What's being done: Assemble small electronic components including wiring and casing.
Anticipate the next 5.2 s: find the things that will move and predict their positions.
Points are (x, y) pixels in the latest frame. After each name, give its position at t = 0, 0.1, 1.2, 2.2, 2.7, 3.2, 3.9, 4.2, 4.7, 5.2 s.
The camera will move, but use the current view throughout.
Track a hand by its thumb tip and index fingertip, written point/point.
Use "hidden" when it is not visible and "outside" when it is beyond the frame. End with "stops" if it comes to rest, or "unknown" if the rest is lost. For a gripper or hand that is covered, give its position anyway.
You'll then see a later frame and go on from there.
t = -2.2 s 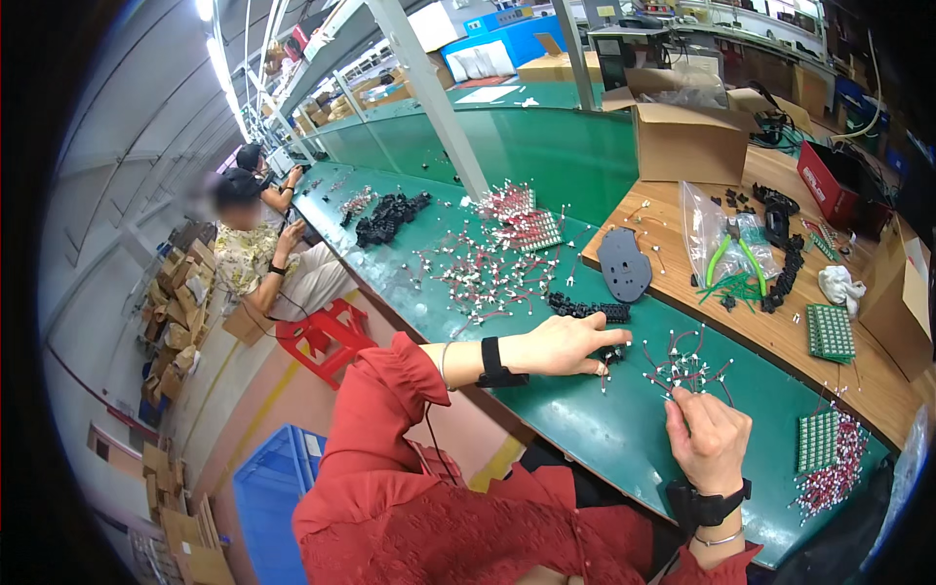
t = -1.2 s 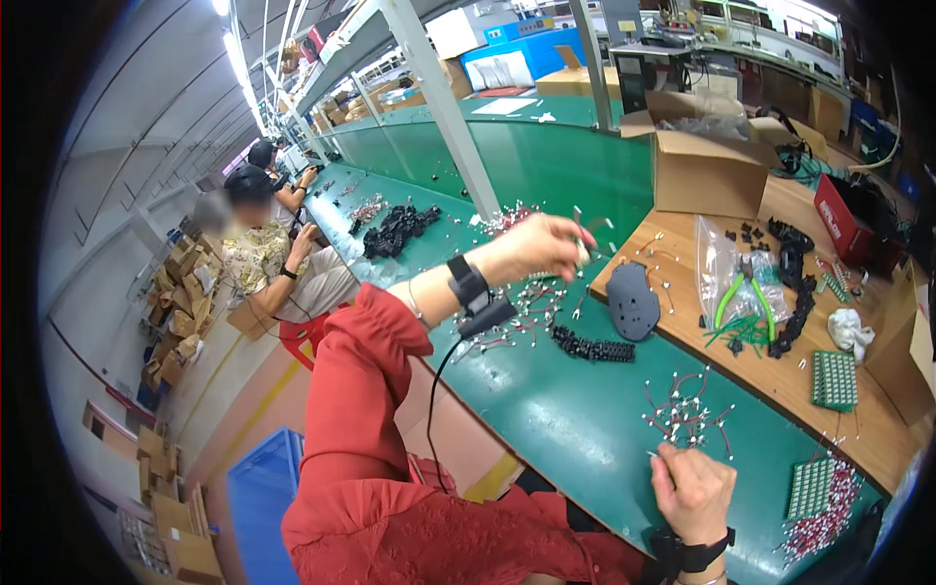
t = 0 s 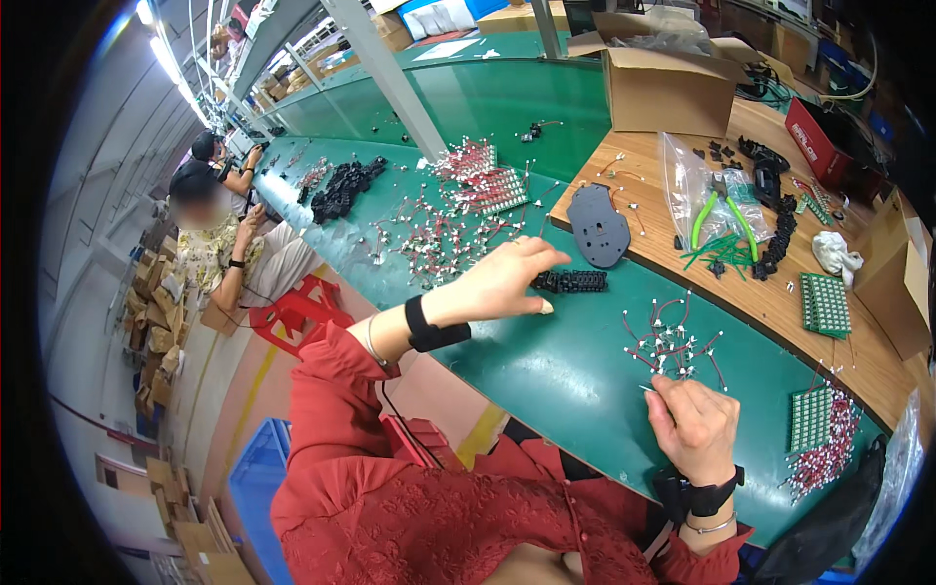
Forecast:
metal tweezers: (648, 390) (644, 388) (649, 385) (618, 361) (583, 315) (587, 349) (719, 382) (733, 371) (711, 382) (712, 377)
stack of black plastic casings: (584, 281) (579, 284) (582, 296) (575, 315) (567, 325) (566, 351) (591, 351) (604, 352) (639, 336) (634, 352)
row of black plastic casings: (544, 281) (544, 284) (547, 326) (548, 319) (543, 318) (549, 305) (533, 302) stops
left hand: (542, 302)/(563, 258) (537, 305)/(557, 266) (544, 278)/(546, 290) (567, 328)/(573, 297) (563, 332)/(574, 305) (560, 316)/(573, 295) (611, 391)/(624, 351) (613, 382)/(622, 361) (650, 307)/(661, 336) (656, 353)/(667, 354)
right hand: (656, 396)/(662, 387) (655, 395)/(662, 386) (656, 390)/(661, 382) (611, 374)/(613, 323) (583, 332)/(589, 314) (586, 357)/(595, 333) (696, 391)/(707, 358) (717, 370)/(723, 354) (702, 385)/(706, 367) (701, 378)/(706, 359)

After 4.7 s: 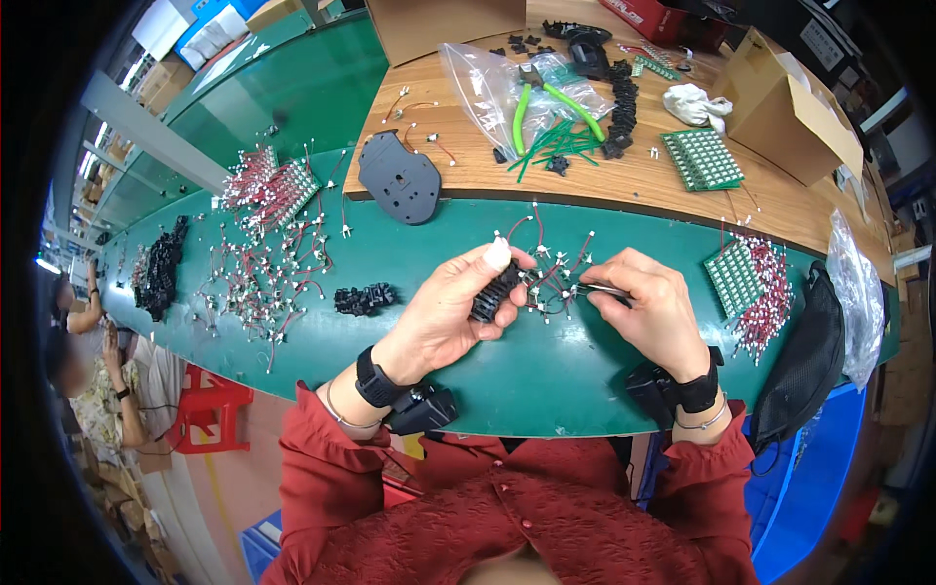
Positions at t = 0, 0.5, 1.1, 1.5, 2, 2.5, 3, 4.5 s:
metal tweezers: (608, 291) (607, 286) (616, 287) (586, 314) (570, 314) (591, 293) (596, 318) (639, 333)
stack of black plastic casings: (494, 292) (500, 313) (523, 311) (508, 304) (508, 308) (507, 298) (521, 319) (541, 326)
small circuit board with red wire: hidden hidden (586, 278) (551, 320) (548, 333) (570, 320) (557, 326) (579, 323)
left hand: (497, 244)/(527, 269) (528, 294)/(542, 286) (551, 335)/(557, 306) (531, 322)/(543, 285) (514, 318)/(546, 293) (518, 303)/(536, 275) (544, 325)/(550, 314) (539, 349)/(545, 302)
right hand: (600, 298)/(595, 278) (595, 291)/(591, 270) (589, 287)/(592, 272) (561, 327)/(557, 306) (561, 340)/(545, 309) (573, 321)/(577, 313) (560, 324)/(563, 307) (587, 326)/(604, 314)

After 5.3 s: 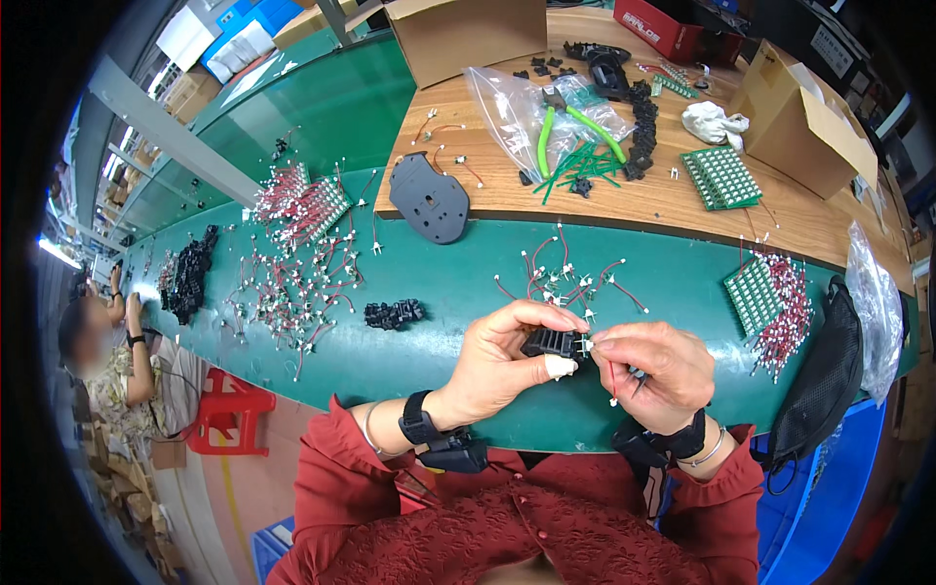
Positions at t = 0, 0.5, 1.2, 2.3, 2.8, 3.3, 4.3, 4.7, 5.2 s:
metal tweezers: (641, 382) (621, 401) hidden hidden (596, 334) (583, 332) (578, 340) (599, 333) (601, 343)
stack of black plastic casings: (551, 342) (546, 348) (553, 330) (519, 331) (516, 338) (517, 338) (523, 340) (507, 316) (524, 345)
small circuit board with red wire: (586, 345) (582, 348) (593, 318) (568, 333) (567, 342) (566, 345) (562, 348) (548, 321) (569, 352)
left hand: (568, 374)/(566, 328) (570, 371)/(571, 334) (556, 341)/(566, 311) (553, 340)/(560, 314) (557, 349)/(561, 326) (553, 349)/(561, 327) (551, 354)/(558, 334) (541, 329)/(544, 318) (562, 356)/(569, 338)
right hand: (601, 353)/(607, 346) (590, 364)/(597, 355) (606, 320)/(613, 309) (615, 392)/(614, 348) (607, 348)/(597, 310) (612, 346)/(597, 314) (594, 355)/(586, 334) (606, 346)/(606, 323) (582, 353)/(577, 329)

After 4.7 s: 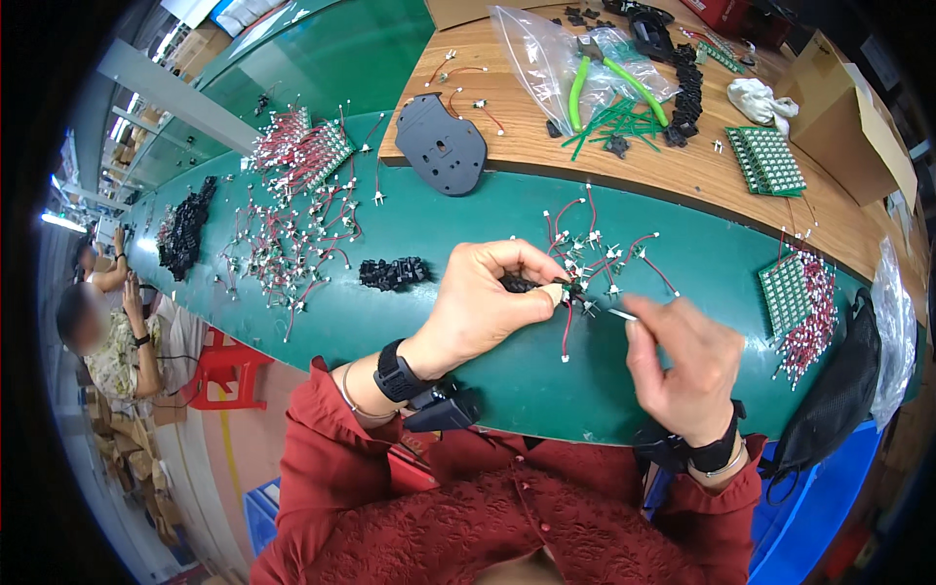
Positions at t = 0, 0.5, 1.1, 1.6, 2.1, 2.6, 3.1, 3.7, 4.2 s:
metal tweezers: (623, 314) (624, 325) (639, 317) (646, 309) (605, 316) (620, 311) (654, 292) (651, 330) (655, 341)
stack of black plastic casings: (519, 284) (537, 319) (469, 258) (496, 304) (544, 339) (564, 310) (574, 312) stops
small circuit board with red wire: (566, 294) (586, 332) (522, 264) (509, 250) (497, 237) stops
small circuit board with red wire: hidden hidden hidden hidden hidden (597, 315) (624, 306) (607, 316) (603, 324)
left hand: (557, 302)/(561, 290) (579, 336)/(588, 316) (518, 267)/(528, 251) (505, 208)/(545, 255) (557, 318)/(584, 314) (558, 318)/(582, 286) (564, 315)/(590, 287) (567, 342)/(576, 286) (570, 348)/(577, 294)
right hand: (629, 330)/(633, 304) (601, 334)/(598, 307) (606, 333)/(610, 290) (619, 313)/(625, 297) (599, 320)/(609, 306) (602, 322)/(599, 314) (636, 308)/(635, 295) (613, 327)/(623, 317) (611, 339)/(622, 327)

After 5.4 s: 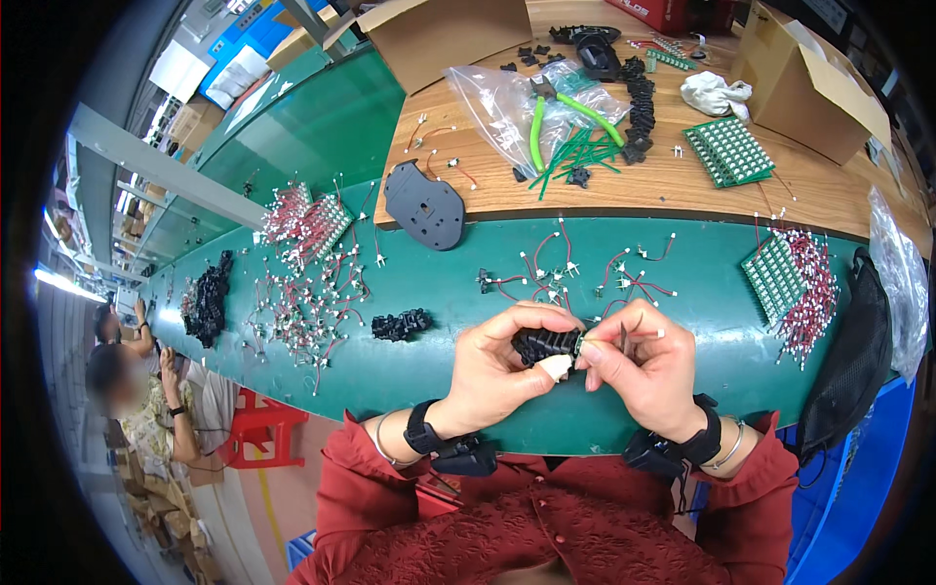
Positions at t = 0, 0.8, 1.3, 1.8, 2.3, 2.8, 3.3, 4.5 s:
metal tweezers: (624, 344) (628, 313) (643, 325) (636, 320) (625, 316) (639, 339) (637, 381) (653, 398)
stack of black plastic casings: (546, 345) (545, 332) (541, 337) (541, 339) (543, 343) (530, 347) (529, 366) (526, 359)
small circuit board with red wire: (579, 347) (584, 332) (577, 336) (580, 337) (581, 331) (574, 343) (576, 363) (581, 368)
left hand: (558, 365)/(565, 319) (558, 355)/(559, 315) (557, 362)/(553, 318) (556, 363)/(551, 319) (531, 336)/(548, 314) (561, 369)/(562, 327) (564, 387)/(563, 347) (562, 387)/(563, 343)
right hand: (590, 347)/(594, 343) (602, 324)/(598, 325) (592, 339)/(591, 332) (591, 335)/(590, 334) (597, 320)/(591, 328) (589, 345)/(589, 335) (578, 369)/(590, 363) (590, 375)/(603, 367)

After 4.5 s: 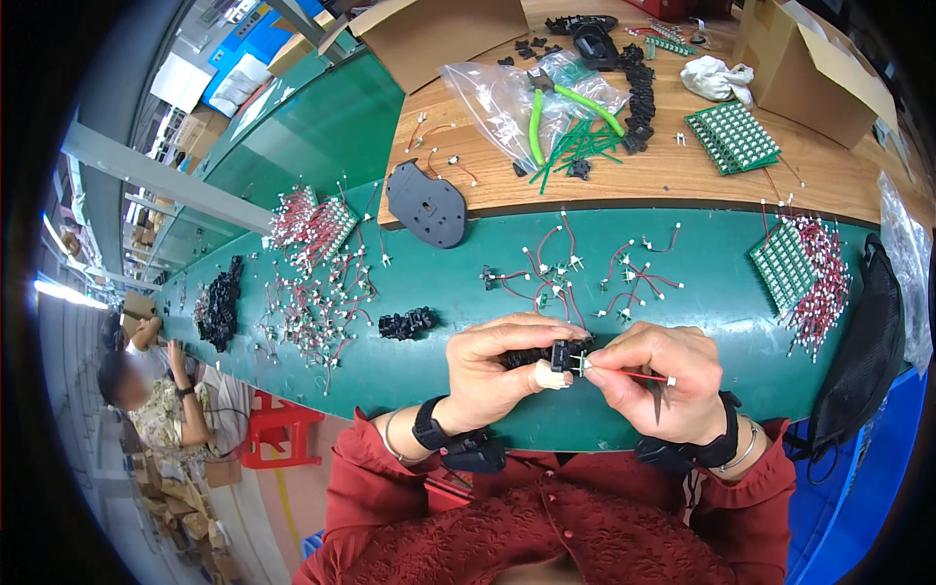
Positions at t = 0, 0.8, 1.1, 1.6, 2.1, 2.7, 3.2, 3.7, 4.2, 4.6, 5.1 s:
metal tweezers: (657, 395) (649, 387) (651, 382) (636, 376) (656, 369) (619, 409) (623, 318) (591, 334) stops
stack of black plastic casings: (528, 355) (530, 364) (529, 368) (532, 366) (538, 351) (533, 346) (521, 332) (526, 342) stops
small circuit board with red wire: (584, 364) (580, 363) (581, 366) (580, 364) (602, 344) (583, 344) (572, 329) (577, 344) stops
left hand: (566, 383)/(565, 338) (567, 384)/(569, 347) (569, 386)/(568, 348) (575, 387)/(571, 348) (580, 364)/(580, 310) (571, 349)/(583, 326) (557, 335)/(568, 311) (559, 354)/(574, 326) (559, 355)/(573, 330) (562, 357)/(576, 337) (567, 358)/(573, 335)
right hand: (593, 371)/(606, 364) (590, 371)/(600, 363) (587, 373)/(599, 366) (588, 370)/(597, 364) (607, 352)/(617, 345) (596, 362)/(593, 351) (633, 330)/(624, 311) (614, 345)/(601, 315) (621, 337)/(601, 316) (619, 342)/(599, 318) (604, 349)/(599, 330)

